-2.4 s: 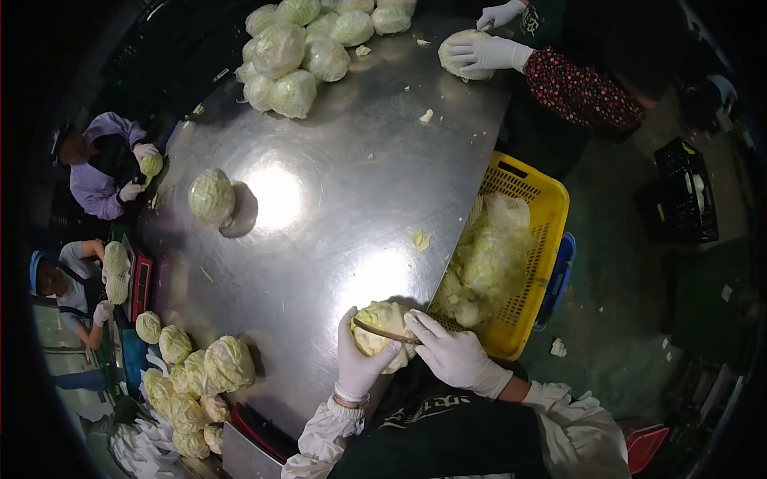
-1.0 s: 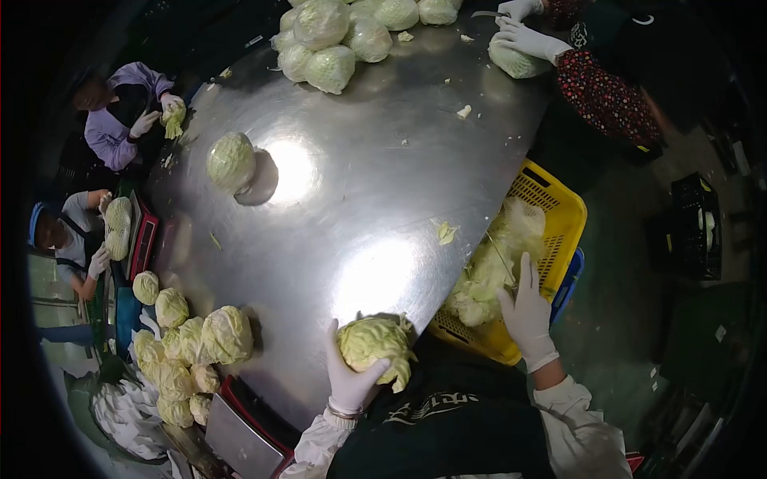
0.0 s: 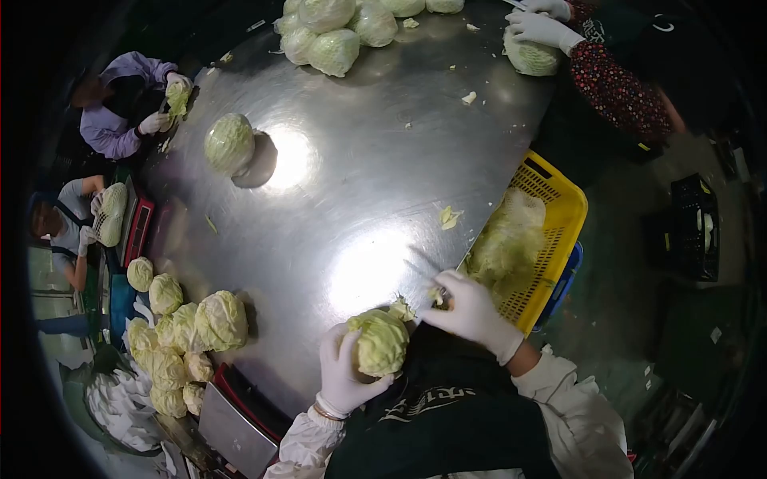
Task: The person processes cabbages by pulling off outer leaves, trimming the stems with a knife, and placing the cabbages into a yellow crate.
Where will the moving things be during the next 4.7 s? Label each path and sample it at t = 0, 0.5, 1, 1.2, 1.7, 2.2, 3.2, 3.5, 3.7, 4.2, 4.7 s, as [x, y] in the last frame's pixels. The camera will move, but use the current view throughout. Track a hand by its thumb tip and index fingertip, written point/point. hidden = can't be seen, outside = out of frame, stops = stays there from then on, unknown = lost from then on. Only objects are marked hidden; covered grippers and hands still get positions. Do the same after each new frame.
curved knife with wooden handle: [429, 278] [413, 249] [381, 289] [414, 271] [412, 283] hidden hidden [373, 235] [388, 224] [385, 232] [458, 293]
pale yellow-green cabbage: [376, 342] [383, 333] [370, 341] [362, 337] [351, 347] [358, 341] [385, 324] [391, 323] [377, 317] [364, 315] [208, 349]
left hand: [393, 376]/[363, 330] [404, 358]/[365, 307] [373, 369]/[354, 319] [371, 362]/[338, 314] [348, 361]/[329, 311] [334, 334]/[378, 323] [402, 361]/[359, 295] [406, 356]/[369, 294] [392, 357]/[356, 285] [377, 348]/[347, 281] [204, 358]/[224, 320]
right hand: [429, 304]/[437, 280] [426, 282]/[423, 273] [397, 301]/[402, 292] [409, 303]/[413, 287] [422, 292]/[423, 286] [402, 338]/[400, 296] [376, 303]/[386, 280] [376, 274]/[385, 270] [392, 260]/[400, 244] [378, 267]/[381, 265] [442, 305]/[438, 291]

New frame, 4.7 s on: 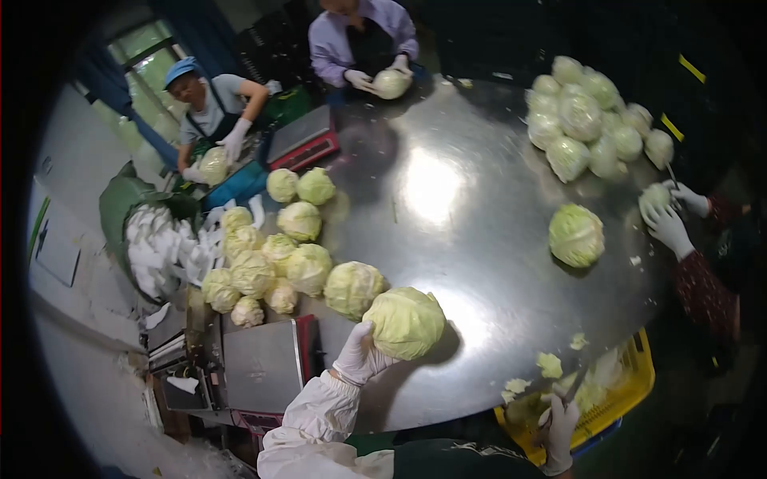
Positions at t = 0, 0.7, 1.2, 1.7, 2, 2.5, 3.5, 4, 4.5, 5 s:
curved knife with wooden handle: [567, 395] [473, 386] [465, 386] [502, 390] [521, 390] [550, 404] [549, 391] [536, 409] [542, 397] [575, 385]
pale yellow-green cabbage: [404, 323] [205, 272] [268, 220] [302, 212] [358, 217] [595, 247] stops
large green cabbage: [576, 235] [576, 235] [576, 235] [576, 235] [576, 235] [602, 239] [471, 355] [474, 373] [472, 370] [495, 383]
left hand: [372, 321]/[398, 302] [218, 274]/[186, 273] [296, 236]/[290, 206] [317, 229]/[322, 194] [398, 217]/[400, 176] [618, 252]/[619, 199] [509, 362]/[517, 332] [517, 392]/[514, 345] [513, 389]/[513, 346] [535, 364]/[537, 353]
right hand: [553, 397]/[553, 387] [469, 428]/[465, 417] [463, 410]/[459, 403] [497, 416]/[495, 405] [513, 419]/[510, 410] [536, 425]/[536, 415] [543, 419]/[552, 405] [531, 427]/[540, 422] [538, 407]/[544, 407] [553, 401]/[563, 380]

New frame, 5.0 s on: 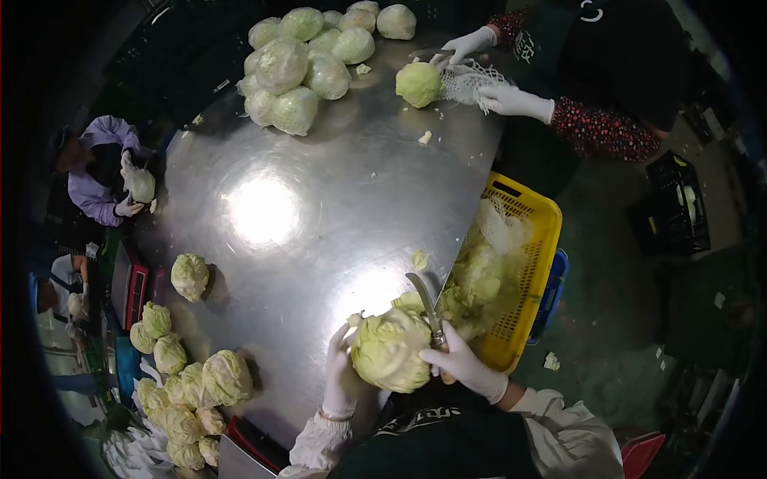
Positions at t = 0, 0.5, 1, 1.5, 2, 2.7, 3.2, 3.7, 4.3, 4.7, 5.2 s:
curved knife with wooden handle: [431, 317] [405, 329] [395, 321] [401, 265] [440, 292] [444, 293] [382, 322] [317, 349] [471, 270] [403, 328] [374, 345]
large green cabbage: [391, 350] [382, 340] [383, 336] [386, 350] [358, 372] [339, 377] [342, 389] [323, 392] [289, 392] [321, 376] [352, 374]
large pale cabbage leaf: hidden hidden hidden [395, 288] [446, 245] stops
left hand: [349, 346]/[362, 323] [387, 345]/[358, 329] [388, 338]/[358, 324] [386, 364]/[355, 343] [338, 393]/[320, 375] [315, 392]/[307, 360] [339, 398]/[301, 360] [326, 405]/[298, 372] [262, 394]/[277, 372] [290, 370]/[311, 350] [319, 382]/[362, 371]
right hand: [417, 353]/[419, 319] [425, 348]/[418, 312] [415, 333]/[411, 303] [416, 279]/[418, 278] [426, 308]/[445, 271] [432, 314]/[435, 295] [373, 387]/[345, 358] [344, 368]/[330, 341] [462, 289]/[467, 269] [409, 362]/[401, 329] [373, 378]/[363, 347]

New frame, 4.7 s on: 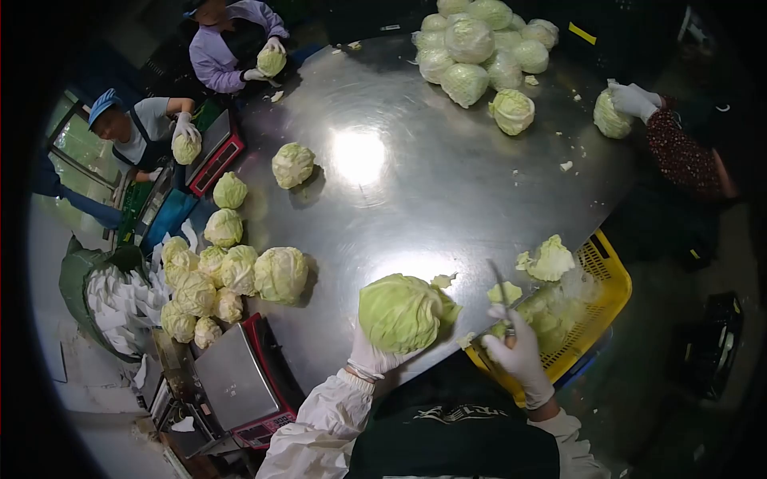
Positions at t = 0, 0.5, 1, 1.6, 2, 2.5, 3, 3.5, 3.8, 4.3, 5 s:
curved knife with wooden handle: [503, 305] [470, 308] [478, 311] [455, 296] [409, 310] [377, 334] [418, 322] [510, 354] [532, 348] [547, 351] [526, 351]
large green cabbage: [400, 314] [425, 327] [433, 331] [424, 332] [251, 275] [222, 219] [249, 217] stops
small pale cabbage: [512, 111] [512, 111] [512, 111] [512, 111] [512, 111] [512, 111] [512, 111] [512, 111] [502, 106] [486, 109] [447, 245]
left hand: [377, 293]/[409, 285] [388, 319]/[436, 329] [395, 318]/[452, 337] [375, 319]/[430, 325] [204, 290]/[230, 266] [222, 224]/[190, 215] [255, 220]/[237, 193] [432, 152]/[423, 111] [511, 127]/[511, 80] [509, 113]/[504, 86] [444, 229]/[452, 218]
right hand: [492, 338]/[500, 306] [456, 337]/[456, 307] [472, 322]/[465, 319] [461, 322]/[451, 321] [409, 351]/[405, 311] [379, 362]/[378, 336] [410, 349]/[419, 330] [499, 359]/[509, 344] [520, 372]/[524, 359] [536, 372]/[537, 363] [516, 376]/[520, 365]

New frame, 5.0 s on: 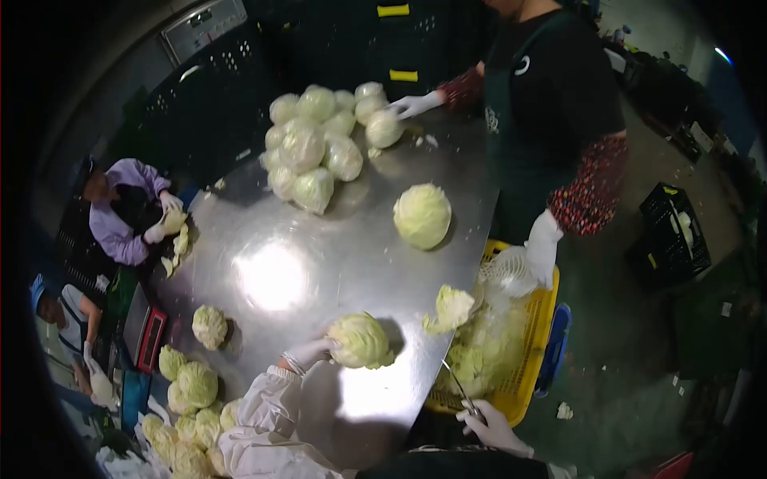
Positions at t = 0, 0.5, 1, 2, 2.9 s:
curved knife with wooden handle: [464, 394] [426, 400] [422, 405] [406, 411] [447, 356]
small pale cabbage: [360, 341] [399, 419] [403, 414] [392, 419] [376, 443]
left hand: [339, 339]/[345, 323] [406, 422]/[387, 398] [408, 412]/[389, 398] [405, 423]/[373, 405] [375, 444]/[354, 434]
right hand: [467, 418]/[466, 406] [429, 413]/[429, 398] [445, 420]/[446, 412] [420, 420]/[415, 396] [436, 368]/[443, 343]

